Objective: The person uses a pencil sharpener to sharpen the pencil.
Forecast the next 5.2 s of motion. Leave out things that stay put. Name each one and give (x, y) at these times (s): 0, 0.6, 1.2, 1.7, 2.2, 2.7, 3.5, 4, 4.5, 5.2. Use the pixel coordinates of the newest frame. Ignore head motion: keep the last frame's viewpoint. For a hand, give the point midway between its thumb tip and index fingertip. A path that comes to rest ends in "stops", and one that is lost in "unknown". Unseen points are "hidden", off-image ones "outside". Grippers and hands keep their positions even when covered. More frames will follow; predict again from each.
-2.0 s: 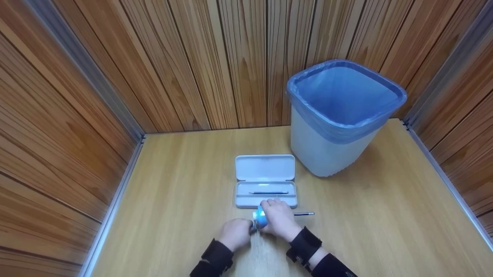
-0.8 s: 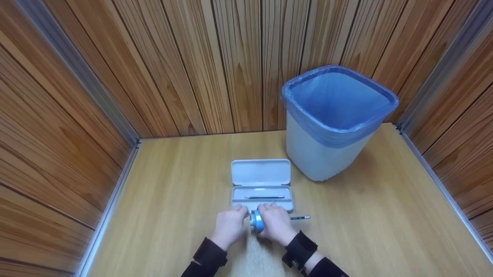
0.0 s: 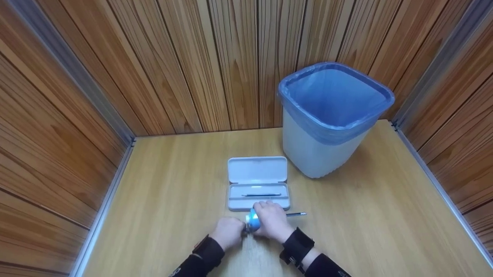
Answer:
left hand: (245, 233) (243, 208) (247, 235) (247, 238) (245, 216) (247, 215) (248, 238) (243, 215) (245, 218) (248, 237)

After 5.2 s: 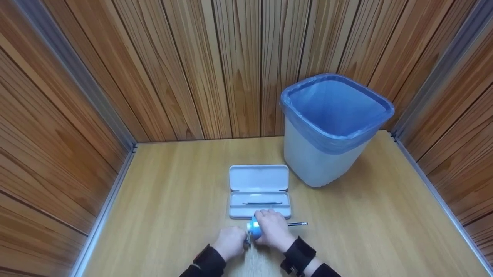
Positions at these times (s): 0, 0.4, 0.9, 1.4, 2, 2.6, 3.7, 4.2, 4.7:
blue hand-crank pencil sharpener: (256, 228) (256, 228) (255, 227) (255, 227) (255, 227) (255, 228) (266, 226) stops
dark pencil: (297, 224) (297, 224) (296, 223) (296, 224) (297, 225) (295, 223) (284, 226) (287, 227) hidden
left hand: (248, 245) (244, 227) (245, 220) (247, 246) (244, 219) unknown
right hand: (258, 230) (259, 231) (258, 230) (258, 230) (258, 230) (258, 230) (286, 226) (293, 228) unknown

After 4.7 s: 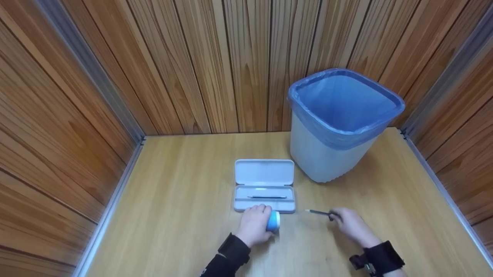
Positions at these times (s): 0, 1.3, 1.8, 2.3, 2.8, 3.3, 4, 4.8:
clear shavings drawer: hidden hidden hidden hidden (280, 225) (283, 224) (302, 208) (262, 215)
left hand: (275, 224) (275, 225) (275, 224) (275, 224) (274, 224) (274, 225) (292, 209) (266, 213)

